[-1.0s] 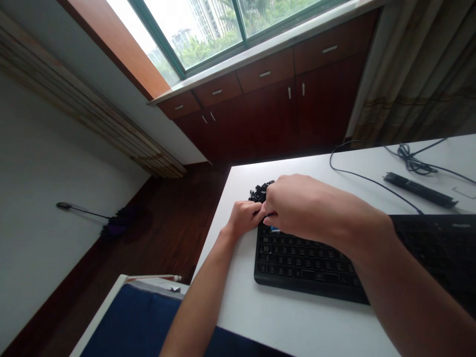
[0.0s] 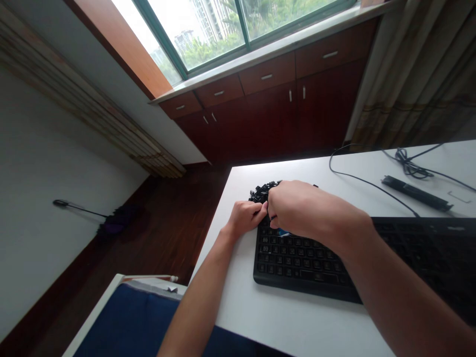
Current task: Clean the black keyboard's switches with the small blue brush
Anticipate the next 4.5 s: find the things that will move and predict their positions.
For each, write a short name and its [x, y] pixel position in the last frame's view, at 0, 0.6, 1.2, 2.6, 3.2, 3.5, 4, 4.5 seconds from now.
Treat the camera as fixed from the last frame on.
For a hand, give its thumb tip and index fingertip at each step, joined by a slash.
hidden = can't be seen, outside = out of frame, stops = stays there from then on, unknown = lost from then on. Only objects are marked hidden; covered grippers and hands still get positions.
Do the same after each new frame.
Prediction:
small blue brush: [283, 228] [281, 233] [275, 217] [293, 235] [293, 229] [292, 227] [291, 225] [283, 225]

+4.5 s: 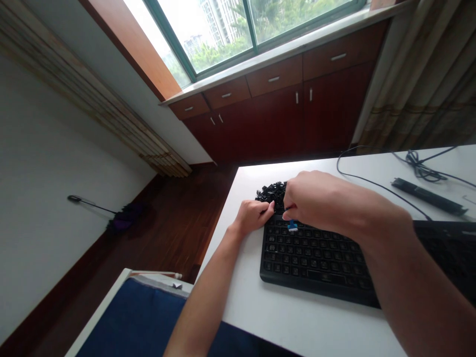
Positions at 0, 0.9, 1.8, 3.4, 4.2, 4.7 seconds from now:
small blue brush: [292, 223] [297, 218] [294, 217] hidden [308, 234] [304, 225]

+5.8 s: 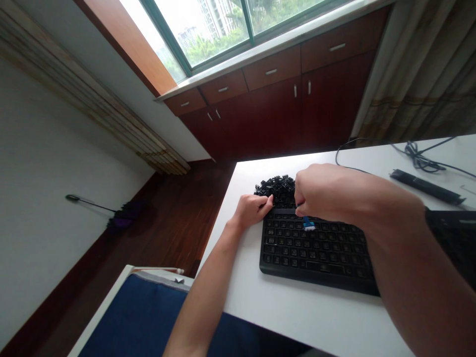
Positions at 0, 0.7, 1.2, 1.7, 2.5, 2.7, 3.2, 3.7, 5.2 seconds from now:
small blue brush: [307, 220] [299, 221] [301, 228] [301, 221] [301, 230] [302, 232] [301, 223] [299, 223] [298, 229]
right hand: [300, 209]/[305, 206] [292, 207]/[300, 204] [300, 218]/[303, 210] [298, 210]/[299, 203] [297, 221]/[302, 216] [301, 223]/[304, 220] [294, 210]/[297, 205] [293, 211]/[298, 207] [292, 221]/[298, 216]

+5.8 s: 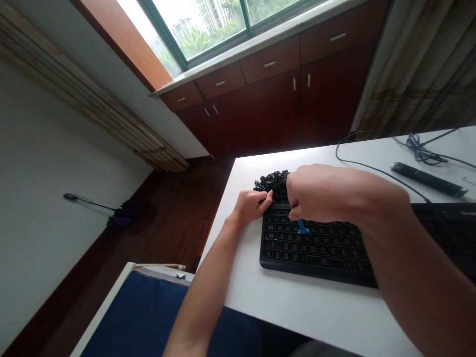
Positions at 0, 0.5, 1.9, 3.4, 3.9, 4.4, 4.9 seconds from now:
small blue brush: [301, 224] [300, 223] [301, 228] [301, 218] [299, 198] [284, 198] [292, 196]
right hand: [294, 214]/[301, 210] [292, 214]/[298, 208] [294, 214]/[297, 208] [294, 207]/[297, 202] [292, 191]/[303, 188] [284, 188]/[293, 185] [288, 184]/[292, 179]

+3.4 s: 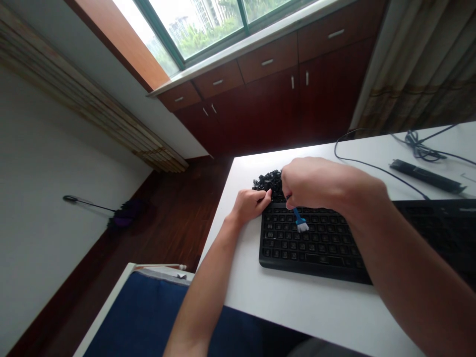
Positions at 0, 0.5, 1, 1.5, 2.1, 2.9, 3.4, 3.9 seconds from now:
small blue brush: [298, 216] [296, 197] [282, 197] [290, 194] [287, 201] [288, 196] [293, 213] [289, 218]
right hand: [291, 206]/[294, 201] [290, 189]/[300, 186] [281, 187]/[290, 184] [286, 183]/[289, 177] [284, 188]/[291, 183] [282, 187]/[291, 177] [285, 203]/[295, 192] [283, 211]/[289, 205]

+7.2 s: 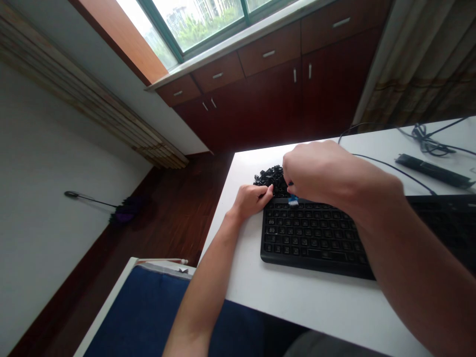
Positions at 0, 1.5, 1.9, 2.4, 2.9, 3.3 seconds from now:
small blue brush: hidden [298, 215] [295, 209] [296, 214] [295, 194] [296, 213]

